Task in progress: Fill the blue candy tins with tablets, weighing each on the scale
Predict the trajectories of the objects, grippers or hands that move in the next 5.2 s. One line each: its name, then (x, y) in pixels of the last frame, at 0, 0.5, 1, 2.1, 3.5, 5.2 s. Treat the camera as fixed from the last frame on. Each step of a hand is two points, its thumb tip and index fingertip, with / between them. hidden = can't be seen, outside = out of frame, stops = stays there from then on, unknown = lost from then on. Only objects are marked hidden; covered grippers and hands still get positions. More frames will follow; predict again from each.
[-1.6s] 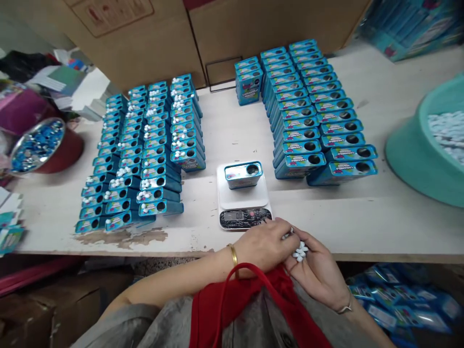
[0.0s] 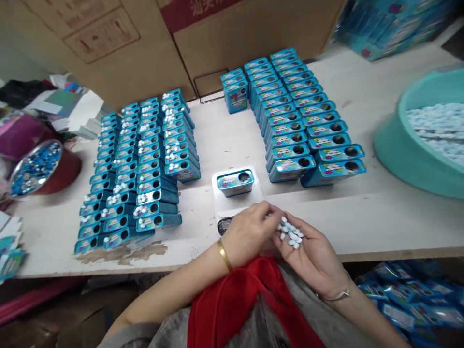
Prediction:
handful of white tablets: (291, 233) (301, 260) (279, 223) (309, 224) (300, 226) (289, 214)
left hand: (277, 226)/(282, 216) (289, 247)/(288, 244) (260, 200)/(265, 199) (216, 176)/(218, 170) (210, 179)/(211, 167) (224, 110)/(223, 94)
right hand: (285, 217)/(280, 206) (291, 242)/(288, 232) (275, 208)/(267, 200) (308, 214)/(296, 200) (298, 217)/(287, 203) (281, 204)/(276, 201)

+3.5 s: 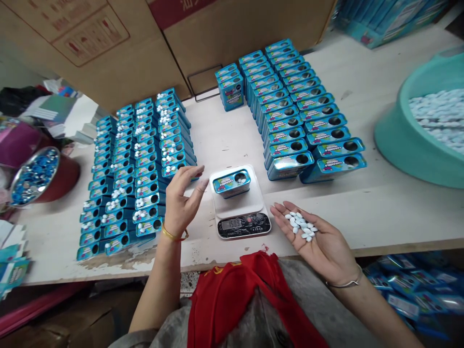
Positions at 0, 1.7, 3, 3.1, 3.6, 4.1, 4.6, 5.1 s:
handful of white tablets: (301, 225) (289, 213) (297, 237) (296, 235) (284, 229) (264, 217) (271, 217) (271, 215)
left hand: (207, 181)/(207, 170) (219, 109)/(217, 92) (189, 171)/(188, 163) (185, 178)/(184, 171) (212, 189)/(215, 179) (234, 179)/(234, 182) (260, 218)/(263, 214) (252, 208)/(261, 205)
right hand: (298, 216)/(287, 202) (280, 203)/(276, 200) (292, 225)/(283, 218) (291, 224)/(282, 217) (279, 216)/(270, 210) (259, 202)/(247, 199) (265, 199)/(254, 192) (267, 198)/(261, 190)

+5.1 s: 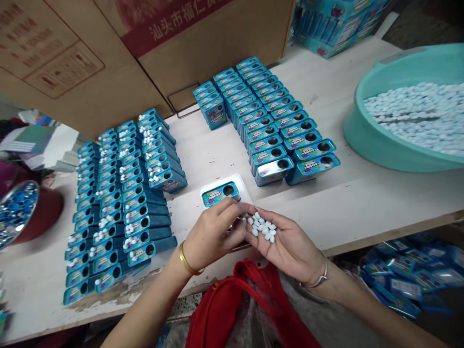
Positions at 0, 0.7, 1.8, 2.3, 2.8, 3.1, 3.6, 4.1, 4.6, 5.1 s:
blue candy tin: (220, 194) (220, 194) (222, 194) (210, 120) (216, 120) stops
blue candy tin: (166, 180) (166, 180) (166, 180) (166, 180) (163, 181) (161, 182) (224, 197) (219, 196) stops
handful of white tablets: (262, 227) (292, 225) (288, 228) (284, 229) (281, 229) (278, 229) (295, 247) (295, 239) (288, 232) (267, 230)
left hand: (243, 223)/(251, 219) (201, 190)/(205, 187) (232, 204)/(228, 179) (211, 126)/(211, 115) (197, 147)/(191, 134) (167, 190)/(167, 189) (228, 198)/(224, 198) (184, 193)/(182, 187) (197, 204)/(200, 195) (206, 200)/(205, 200)
right hand: (256, 210)/(249, 203) (285, 212)/(270, 201) (282, 216)/(269, 205) unknown

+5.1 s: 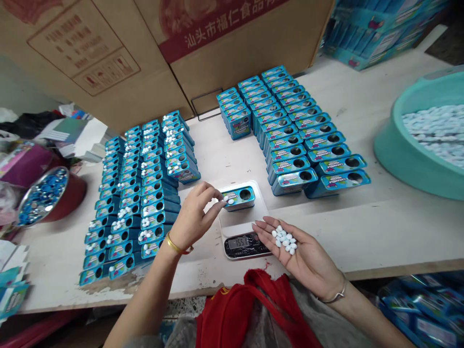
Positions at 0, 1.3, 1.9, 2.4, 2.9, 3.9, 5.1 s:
blue candy tin: (238, 198) (237, 124) (242, 127) stops
blue candy tin: (182, 170) (182, 170) (183, 171) (246, 198) (242, 198) stops
handful of white tablets: (284, 240) (284, 220) (281, 241) (310, 256) (309, 250) (283, 237) (289, 234)
left hand: (226, 201)/(224, 201) (242, 126)/(242, 113) (187, 175)/(188, 174) (249, 202)/(245, 200) (204, 187)/(200, 182) (250, 221)/(246, 190) (260, 205)/(266, 204)
right hand: (278, 224)/(266, 218) (278, 204)/(268, 204) (272, 226)/(263, 220) (300, 238)/(287, 229) (303, 234)/(289, 224) (278, 221)/(264, 215) (282, 213)/(268, 207)

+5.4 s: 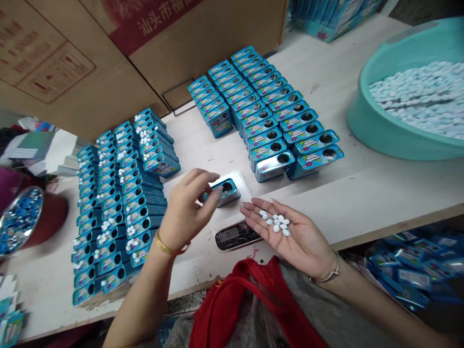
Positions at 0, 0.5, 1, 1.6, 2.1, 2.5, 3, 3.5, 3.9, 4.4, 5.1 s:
blue candy tin: (224, 191) (224, 191) (224, 191) (224, 191) (219, 191) (218, 126) (221, 130) stops
blue candy tin: (160, 164) (160, 164) (160, 164) (160, 164) (160, 164) (160, 164) (156, 160) (214, 189) (223, 197) stops
handful of white tablets: (276, 222) (306, 222) (295, 229) (270, 233) (280, 221) (287, 212) (284, 220) (294, 234) (295, 248) (306, 269) (283, 245)
left hand: (220, 190)/(223, 182) (173, 199)/(174, 196) (193, 205)/(194, 200) (252, 229)/(258, 225) (221, 193)/(217, 176) (217, 129)/(215, 118) (173, 161)/(163, 154) (212, 192)/(208, 193) (267, 231)/(264, 221) (295, 261)/(296, 255) (226, 197)/(228, 194)
right hand: (271, 203)/(255, 199) (301, 210)/(291, 197) (288, 214)/(274, 204) (263, 210)/(245, 204) (274, 199)/(258, 196) (280, 193)/(264, 189) (275, 205)/(261, 197) (287, 215)/(270, 209) (288, 222)/(273, 221) (290, 238)/(272, 232) (272, 222)/(260, 219)

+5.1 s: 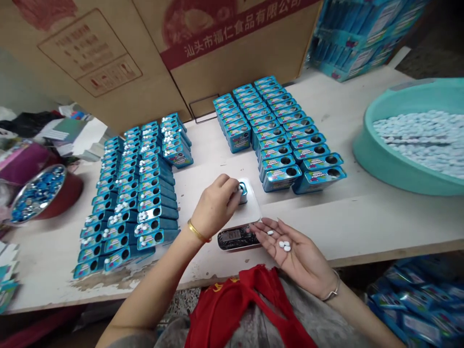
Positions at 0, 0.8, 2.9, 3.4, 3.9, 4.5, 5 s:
few white tablets: hidden hidden hidden (240, 185) (239, 187) (286, 200) (292, 233)
left hand: (238, 192)/(240, 191) (292, 256)/(300, 250) (204, 212)/(206, 210) (205, 223)/(208, 220) (208, 223)/(211, 220) (206, 223)/(210, 221) (220, 210)/(220, 192)
right hand: (276, 223)/(265, 219) (296, 236)/(281, 233) unknown

